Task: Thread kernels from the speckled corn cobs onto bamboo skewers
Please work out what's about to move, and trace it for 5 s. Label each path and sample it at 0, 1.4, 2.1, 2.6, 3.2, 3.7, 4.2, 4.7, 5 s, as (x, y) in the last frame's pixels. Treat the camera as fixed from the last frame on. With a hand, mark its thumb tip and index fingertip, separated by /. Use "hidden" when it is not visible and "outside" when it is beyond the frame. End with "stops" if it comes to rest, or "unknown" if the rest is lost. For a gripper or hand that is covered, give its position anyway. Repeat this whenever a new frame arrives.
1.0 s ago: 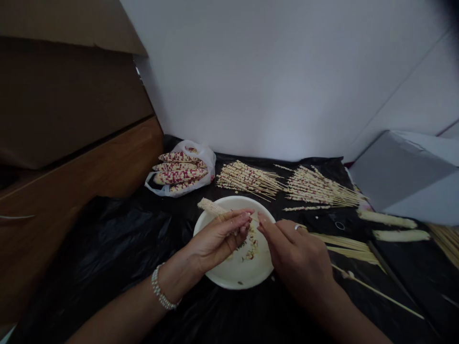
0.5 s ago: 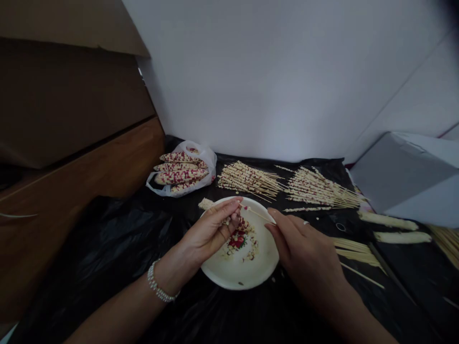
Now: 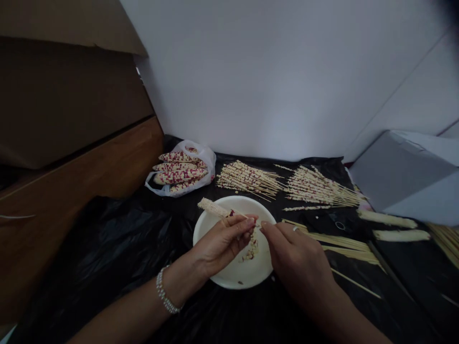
bamboo skewer with kernels: (308, 252) (279, 243) (315, 241) (307, 241) (307, 244) (305, 248) (304, 250) (295, 250) (290, 241)
handful of corn kernels: (238, 239) (240, 246) (225, 221) (224, 222) (223, 223) (225, 223) (229, 227) (238, 241) (240, 232)
left hand: (253, 221)/(254, 218) (254, 222)/(256, 224) (235, 204)/(238, 198) (232, 204)/(235, 198) (234, 207)/(235, 200) (237, 208)/(238, 202) (244, 213)/(245, 210) (252, 220)/(256, 221) (228, 200)/(256, 208)
right hand: (271, 235)/(261, 229) (266, 227)/(261, 223) (281, 233)/(271, 224) (281, 235)/(266, 217) (279, 233)/(266, 219) (275, 237)/(262, 221) (273, 238)/(260, 226) (270, 237)/(255, 226) (269, 232)/(257, 226)

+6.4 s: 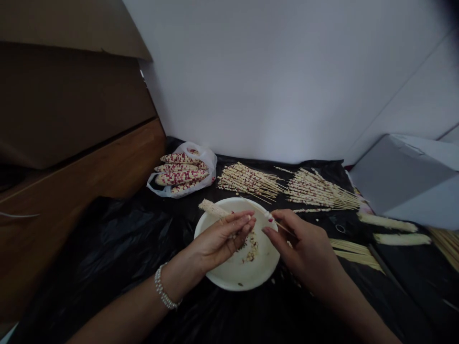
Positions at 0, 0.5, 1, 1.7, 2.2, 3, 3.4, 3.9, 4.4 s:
bamboo skewer with kernels: (305, 245) (298, 251) (298, 253) (299, 253) (298, 254) (297, 254) (298, 255) stops
handful of corn kernels: (233, 236) (224, 225) (224, 226) (224, 225) (223, 226) (225, 226) (226, 225) (227, 227) (227, 229)
left hand: (248, 221)/(250, 214) (235, 205)/(236, 199) (233, 205)/(234, 199) (232, 202)/(233, 198) (233, 204)/(234, 200) (235, 204)/(237, 199) (235, 204)/(237, 201) (238, 208)/(239, 202) (239, 209)/(240, 204)
right hand: (269, 229)/(267, 222) (271, 236)/(263, 227) (271, 236)/(260, 227) (269, 235)/(260, 230) (270, 235)/(260, 227) (271, 236)/(259, 225) (273, 236)/(260, 225) (272, 239)/(260, 228) (272, 239)/(260, 229)

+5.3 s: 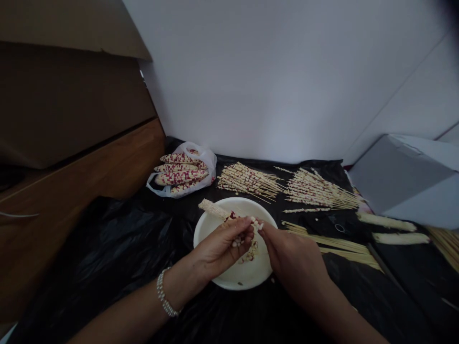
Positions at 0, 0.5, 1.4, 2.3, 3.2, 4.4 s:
bamboo skewer with kernels: (290, 253) (269, 242) (274, 241) (275, 259) stops
handful of corn kernels: (239, 241) (238, 235) (241, 246) (218, 220) stops
left hand: (248, 219)/(251, 220) (227, 202)/(254, 206) (256, 233)/(255, 228) (227, 201)/(228, 194) (226, 199)/(226, 192) (229, 201)/(227, 196)
right hand: (267, 236)/(258, 230) (258, 239)/(253, 243) (261, 234)/(251, 227) (259, 242)/(244, 231) (257, 242)/(245, 241) (261, 244)/(253, 251)

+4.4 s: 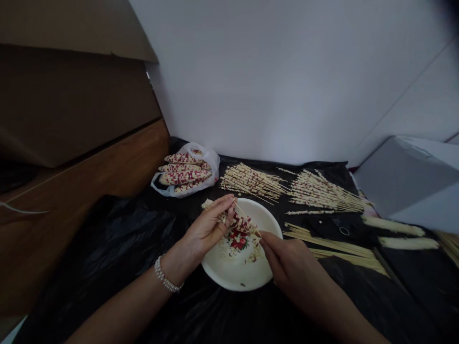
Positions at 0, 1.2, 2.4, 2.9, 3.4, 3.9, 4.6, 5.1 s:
bamboo skewer with kernels: (277, 263) (273, 253) (276, 236) (267, 240) (267, 240) (269, 239) (277, 238) (295, 240)
handful of corn kernels: (222, 219) (229, 225) (245, 235) (247, 244) (247, 243) (241, 234) (240, 244) (229, 226)
left hand: (232, 202)/(231, 196) (240, 208)/(242, 206) (229, 199)/(258, 205) (234, 204)/(268, 215) (235, 204)/(267, 215) (231, 202)/(261, 210) (257, 231)/(261, 227) (240, 212)/(244, 206)
right hand: (264, 245)/(256, 252) (265, 245)/(255, 246) (265, 235)/(252, 229) (260, 238)/(252, 241) (260, 238)/(253, 239) (261, 237)/(249, 234) (263, 233)/(257, 234) (270, 227)/(263, 229)

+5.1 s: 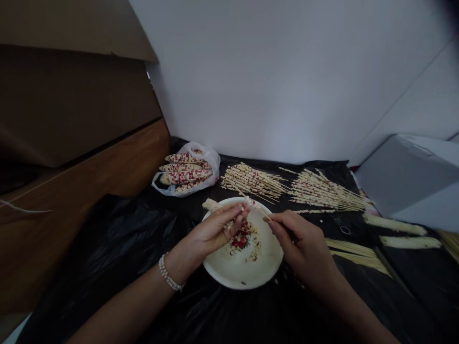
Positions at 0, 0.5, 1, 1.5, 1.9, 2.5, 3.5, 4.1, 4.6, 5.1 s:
bamboo skewer with kernels: (296, 238) (281, 260) (281, 260) (281, 259) (281, 259) (280, 260) (270, 241) (269, 235) (269, 237) (259, 228)
handful of corn kernels: (229, 225) (220, 213) (220, 212) (220, 212) (220, 212) (222, 215) (231, 224) (215, 207) (217, 208) (230, 223)
left hand: (241, 210)/(245, 205) (226, 197)/(229, 185) (225, 194)/(228, 188) (226, 195)/(229, 187) (226, 195)/(228, 189) (228, 197)/(232, 192) (241, 206)/(246, 205) (216, 189)/(222, 185) (218, 189)/(222, 187) (239, 206)/(241, 203)
right hand: (271, 225)/(264, 227) (264, 237)/(263, 252) (263, 237)/(264, 255) (262, 238)/(264, 255) (263, 238)/(266, 257) (260, 236)/(260, 252) (260, 233)/(258, 247) (263, 236)/(265, 251) (265, 236)/(262, 250) (260, 233)/(259, 244)

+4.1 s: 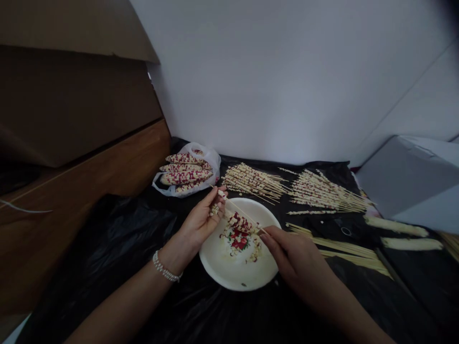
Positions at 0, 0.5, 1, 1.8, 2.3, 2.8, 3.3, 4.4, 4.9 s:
bamboo skewer with kernels: (270, 237) (270, 238) (260, 230) (269, 213) (300, 248) (284, 240) (280, 245) (299, 234) (301, 246)
handful of corn kernels: (216, 208) (217, 209) (230, 224) (224, 223) (242, 233) (253, 239) (252, 238) (235, 226) (232, 224)
left hand: (217, 190)/(222, 186) (218, 190)/(223, 188) (239, 207)/(242, 204) (233, 202)/(238, 200) (230, 202)/(258, 208) (241, 213)/(265, 221) (236, 208)/(262, 214) (245, 211)/(244, 210) (243, 210)/(242, 206)
right hand: (264, 237)/(265, 253) (266, 237)/(263, 251) (261, 235)/(259, 246) (275, 229)/(274, 208) (273, 235)/(260, 221) (265, 232)/(253, 228) (258, 239)/(250, 237) (278, 222)/(267, 213) (275, 232)/(260, 219)

